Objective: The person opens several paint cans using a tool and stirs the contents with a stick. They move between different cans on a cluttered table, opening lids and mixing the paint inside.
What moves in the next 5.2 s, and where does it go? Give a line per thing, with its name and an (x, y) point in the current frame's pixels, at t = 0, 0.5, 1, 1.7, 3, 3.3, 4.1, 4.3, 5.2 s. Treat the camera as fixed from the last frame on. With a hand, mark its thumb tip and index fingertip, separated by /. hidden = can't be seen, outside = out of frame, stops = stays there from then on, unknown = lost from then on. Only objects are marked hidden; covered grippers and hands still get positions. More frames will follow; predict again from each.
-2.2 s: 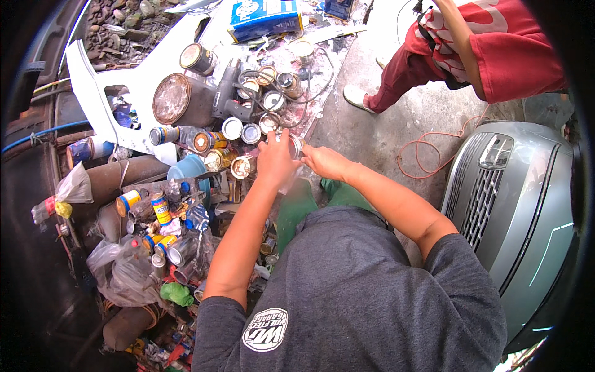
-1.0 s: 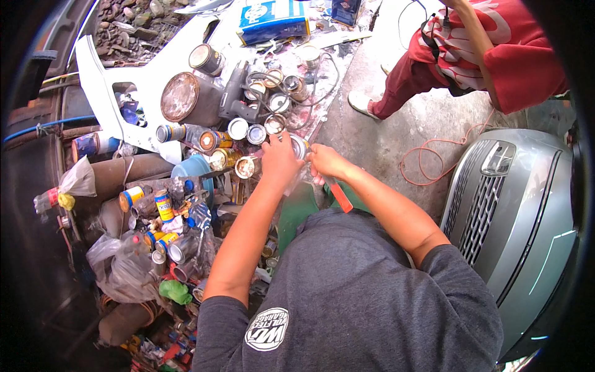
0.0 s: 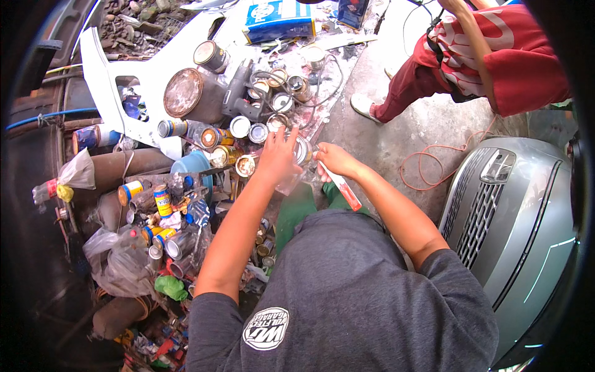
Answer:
large blue and yellow paint can: (303, 152) (302, 149) (301, 148) (292, 150) (292, 150) (293, 149) (202, 250) (186, 276) (179, 293)
large round metal can lid: (298, 150) (298, 147) (296, 146) (276, 139) (269, 172) (269, 172) hidden hidden hidden
flat red-stained metal strip: (342, 188) (343, 189) (348, 183) (354, 173) (344, 148) (343, 153) (242, 226) (227, 228) hidden
left hand: (300, 168)/(294, 128) (303, 163)/(289, 130) (304, 163)/(291, 131) (276, 148)/(273, 138) (315, 173)/(275, 160) (321, 155)/(274, 144) (240, 243)/(190, 247) (213, 268)/(180, 278) (195, 285)/(178, 297)
right hand: (315, 154)/(319, 160) (311, 152)/(313, 158) (312, 151)/(317, 151) (321, 145)/(325, 148) (320, 129)/(321, 132) (316, 122)/(316, 126) (213, 209)/(216, 209) (203, 219)/(210, 220) (223, 207)/(230, 207)

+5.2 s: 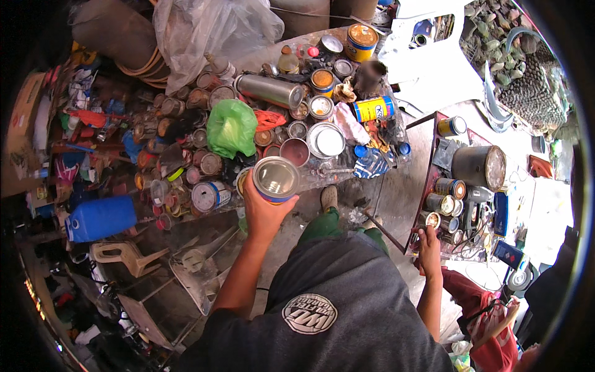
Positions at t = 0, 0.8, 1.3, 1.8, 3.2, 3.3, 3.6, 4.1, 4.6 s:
left hand: (295, 199)/(251, 169) (291, 193)/(252, 159) (289, 191)/(255, 154) (286, 191)/(254, 153) stops
right hand: (422, 230)/(419, 233) (420, 233)/(417, 236) (417, 234)/(414, 237) (417, 233)/(413, 236) (410, 236)/(411, 242) stops

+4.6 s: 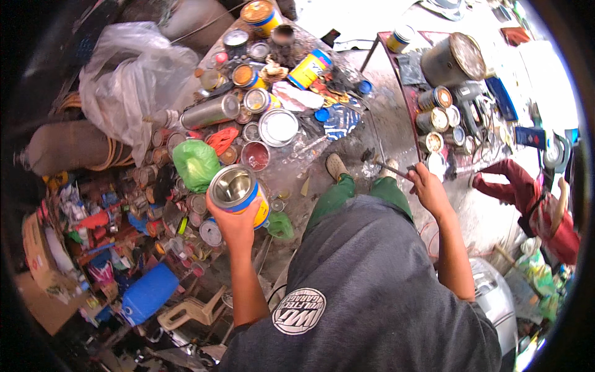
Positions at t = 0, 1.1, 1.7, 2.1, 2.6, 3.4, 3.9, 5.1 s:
large blue and yellow paint can: (238, 194) (237, 200) (268, 204) (365, 209) (407, 228) (408, 217) (431, 195) (450, 182)
large round metal can lid: (436, 166) (436, 166) (436, 166) (436, 166) (436, 166) (434, 171) (465, 172) (459, 181)
flat red-stained metal strip: hidden hidden hidden hidden (455, 173) (457, 174) (485, 194) hidden
left hand: (256, 199)/(214, 186) (264, 210)/(212, 198) (291, 218)/(233, 206) (385, 230)/(334, 198) (425, 241)/(386, 222) (423, 230)/(388, 211) (437, 210)/(420, 181) (449, 193)/(442, 166)
right hand: (412, 173)/(416, 178) (408, 172)/(410, 175) (426, 194)/(426, 198) (444, 166)/(443, 159) (427, 147)/(429, 150) (433, 155)/(433, 158) (468, 168)/(468, 167) (456, 196)/(455, 189)

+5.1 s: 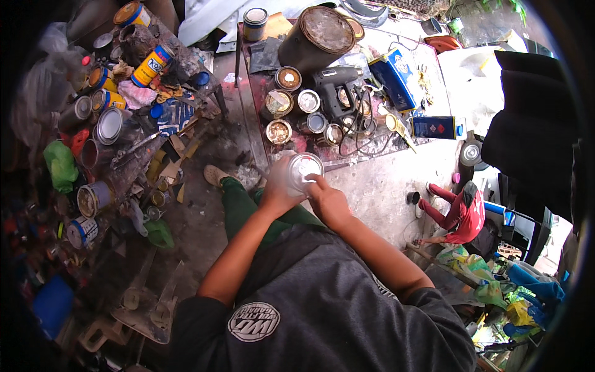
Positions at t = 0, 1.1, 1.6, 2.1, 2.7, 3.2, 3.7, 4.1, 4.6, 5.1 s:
large blue and yellow paint can: (303, 176) (300, 176) (301, 174) (303, 172) (265, 200) (161, 279) (154, 248) (153, 224) hidden hidden
large round metal can lid: (305, 172) (302, 172) (302, 171) (302, 172) (249, 216) (149, 291) (148, 253) (148, 230) hidden hidden
flat red-stained metal strip: hidden (350, 205) (355, 190) (354, 195) (322, 230) (179, 271) (213, 235) (236, 211) hidden hidden
left hand: (305, 189)/(290, 157) (294, 177)/(286, 159) (294, 166)/(289, 156) (299, 177)/(287, 155) (276, 225)/(241, 186) (169, 284)/(148, 282) (160, 245)/(151, 254) (159, 223)/(151, 230) (213, 269)/(208, 269) (191, 281)/(193, 276)
right hand: (312, 193)/(311, 183) (313, 170)/(308, 163) (310, 158)/(305, 161) (314, 164)/(311, 163) (274, 194)/(280, 195) (158, 268)/(164, 259) (213, 215)/(215, 210) (228, 202)/(231, 198) (224, 228)/(228, 224) (264, 252)/(266, 245)

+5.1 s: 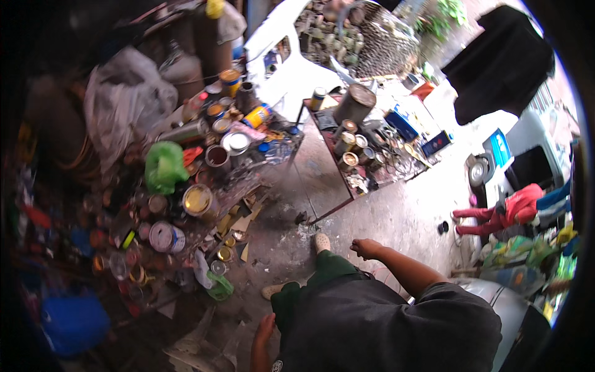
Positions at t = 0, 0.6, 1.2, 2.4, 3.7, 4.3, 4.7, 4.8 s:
small blue and yellow paint can: (317, 99) (317, 99) (314, 100) (281, 179) (326, 179) (329, 169) (309, 150) (296, 148)
small round metal can lid: (320, 92) (320, 92) (317, 95) (283, 170) (333, 170) (342, 150) (367, 121) (366, 127)
left hand: (274, 314)/(272, 314) (334, 167)/(314, 157) (322, 108)/(304, 99) (292, 196)/(275, 173) (331, 195)/(323, 175) (333, 187)/(322, 165) (308, 172)/(294, 145) (296, 170)/(280, 142)
right hand: (354, 253)/(353, 250) (391, 209)/(392, 213) (421, 209)/(420, 214) (294, 185)/(279, 164) (337, 182)/(329, 165) (343, 171)/(336, 153) (359, 140)/(359, 128) (359, 144)/(359, 132)

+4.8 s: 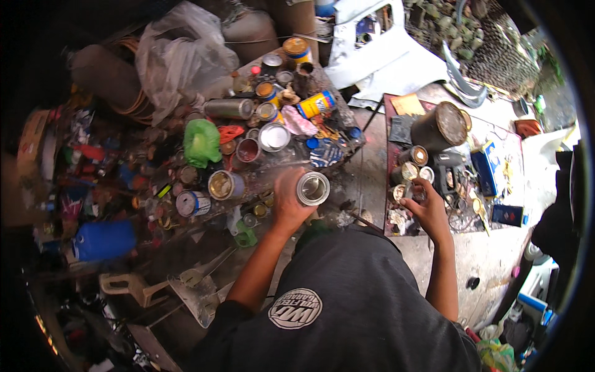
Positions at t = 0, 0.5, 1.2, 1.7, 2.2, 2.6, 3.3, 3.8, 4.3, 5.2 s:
small blue and yellow paint can: (312, 189) (254, 178) (221, 157) (227, 151) (225, 150) (222, 152) (221, 152) (228, 150) (217, 158) (406, 229)
small round metal can lid: (416, 193) (399, 195) (399, 196) (404, 197) (403, 198) (401, 198) (400, 197) (396, 198) (397, 203) (416, 230)
left hand: (316, 200)/(303, 170) (271, 183)/(239, 165) (230, 165)/(208, 150) (232, 163)/(219, 143) (234, 162)/(222, 139) (234, 162)/(225, 138) (233, 161)/(223, 138) (238, 161)/(218, 141) (225, 158)/(203, 149) (402, 240)/(408, 215)
right hand: (403, 203)/(415, 183) (392, 206)/(402, 184) (392, 209)/(403, 187) (394, 209)/(406, 187) (394, 209)/(406, 187) (393, 210)/(405, 188) (391, 210)/(402, 189) (387, 209)/(398, 188) (388, 215)/(403, 194) (412, 241)/(423, 226)

